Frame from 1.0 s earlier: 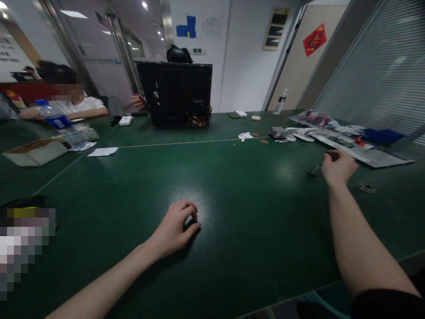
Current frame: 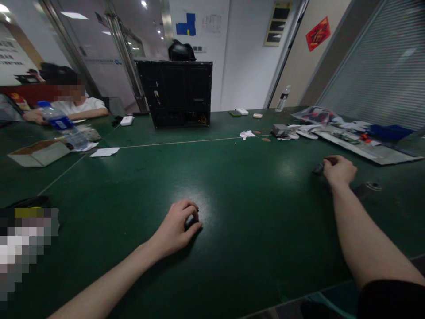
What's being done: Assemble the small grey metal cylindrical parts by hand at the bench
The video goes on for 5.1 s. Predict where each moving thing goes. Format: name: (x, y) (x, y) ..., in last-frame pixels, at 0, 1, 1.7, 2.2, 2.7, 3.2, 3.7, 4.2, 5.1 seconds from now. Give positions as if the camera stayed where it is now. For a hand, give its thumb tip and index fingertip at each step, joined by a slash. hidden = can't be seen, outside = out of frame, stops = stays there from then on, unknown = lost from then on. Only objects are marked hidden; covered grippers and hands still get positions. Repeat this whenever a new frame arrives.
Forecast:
larger grey metal cylinder: (369, 190) (369, 190) (369, 190) (301, 199) (208, 212) (200, 222) (200, 221) (198, 215) (201, 211)

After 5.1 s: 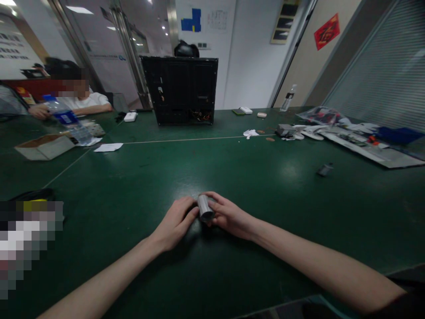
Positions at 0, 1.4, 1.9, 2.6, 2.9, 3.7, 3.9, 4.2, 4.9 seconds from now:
larger grey metal cylinder: (205, 208) (201, 208) (200, 212) (199, 214) (198, 217) (202, 214) (203, 214) (199, 209) (199, 209)
left hand: (200, 208)/(201, 214) (195, 204)/(200, 216) (198, 206)/(198, 215) (199, 210)/(203, 212) (200, 212)/(203, 209) (205, 221)/(207, 215) (204, 221)/(206, 212) (202, 215)/(202, 206) (201, 216)/(197, 196)
right hand: (208, 203)/(202, 196) (206, 220)/(200, 200) (203, 235)/(198, 197) (201, 238)/(196, 199) (204, 232)/(195, 201) (206, 212)/(203, 209) (208, 206)/(206, 204) (213, 210)/(208, 208) (199, 221)/(197, 205)

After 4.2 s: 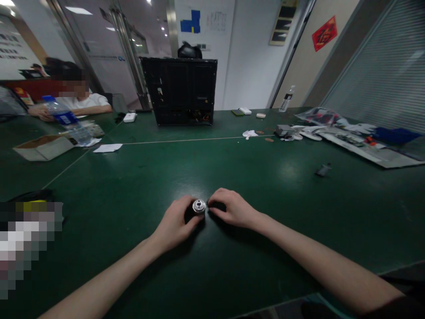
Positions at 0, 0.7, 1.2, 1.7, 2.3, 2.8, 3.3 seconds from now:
larger grey metal cylinder: (199, 209) (199, 209) (348, 191) (363, 195) (393, 205) stops
tiny metal insert: (208, 206) (208, 211) (208, 215) (208, 215) (208, 213) (207, 206) (206, 203)
left hand: (201, 215)/(201, 206) (201, 216)/(197, 196) (196, 211)/(197, 196) (199, 212)/(199, 201) (193, 206)/(200, 206) stops
right hand: (212, 211)/(207, 208) (199, 221)/(196, 205) (331, 190)/(339, 190) unknown

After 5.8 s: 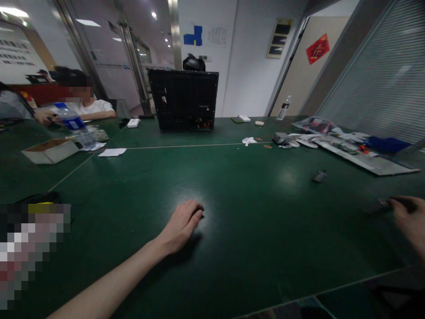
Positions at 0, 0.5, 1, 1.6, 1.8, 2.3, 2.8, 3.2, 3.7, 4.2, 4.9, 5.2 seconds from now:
smaller grey slotted metal cylinder: (319, 177) (319, 177) (319, 177) (315, 173) (294, 168) (207, 215) (202, 221) (202, 222) (203, 218) (205, 212) stops
left hand: (202, 211)/(205, 215) (203, 211)/(206, 216) (203, 211)/(206, 217) (203, 213)/(206, 217) (203, 213)/(205, 217) (197, 209)/(203, 213) (207, 222)/(206, 215) (206, 228)/(207, 214) (205, 220)/(206, 214) (202, 212)/(205, 216) (198, 212)/(203, 209) (200, 215)/(202, 210)

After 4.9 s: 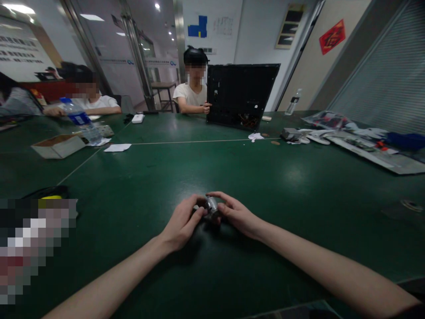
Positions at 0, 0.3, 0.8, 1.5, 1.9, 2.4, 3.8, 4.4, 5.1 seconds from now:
smaller grey slotted metal cylinder: (212, 207) (214, 207) (212, 209) (212, 212) (212, 216) (212, 220) (209, 218) (208, 216) (207, 214)
left hand: (204, 209)/(209, 206) (207, 212)/(208, 207) (207, 213)/(208, 208) (208, 215)/(207, 212) (213, 219)/(212, 214) (210, 225)/(215, 207) (209, 214)/(211, 215) (210, 211)/(208, 215) (214, 222)/(211, 211)
right hand: (217, 206)/(208, 196) (218, 204)/(207, 198) (217, 208)/(206, 200) (216, 215)/(206, 202) (220, 221)/(205, 203) (218, 229)/(205, 206) (214, 231)/(205, 205) stops

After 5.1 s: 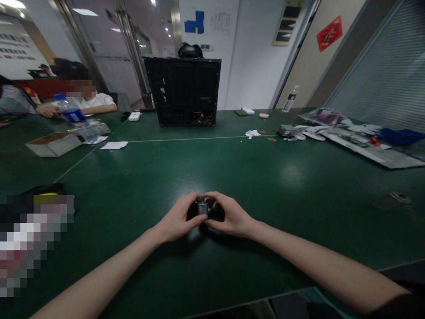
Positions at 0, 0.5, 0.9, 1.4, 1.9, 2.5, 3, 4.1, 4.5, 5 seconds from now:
smaller grey slotted metal cylinder: (203, 208) (203, 209) (203, 208) (203, 211) (203, 211) (201, 206) (200, 205) (202, 199) stops
left hand: (209, 215)/(206, 205) (208, 216)/(205, 207) (203, 205)/(203, 207) (202, 202)/(201, 210) (202, 202)/(202, 208) (200, 197)/(201, 206) (199, 195)/(200, 205) (199, 192)/(201, 203) (199, 193)/(202, 202) (200, 199)/(202, 198)
right hand: (208, 223)/(201, 199) (209, 223)/(203, 198) (209, 221)/(203, 195) (208, 223)/(201, 198) (208, 222)/(201, 198) (206, 218)/(199, 194) (204, 218)/(198, 192) (206, 210)/(199, 191) stops

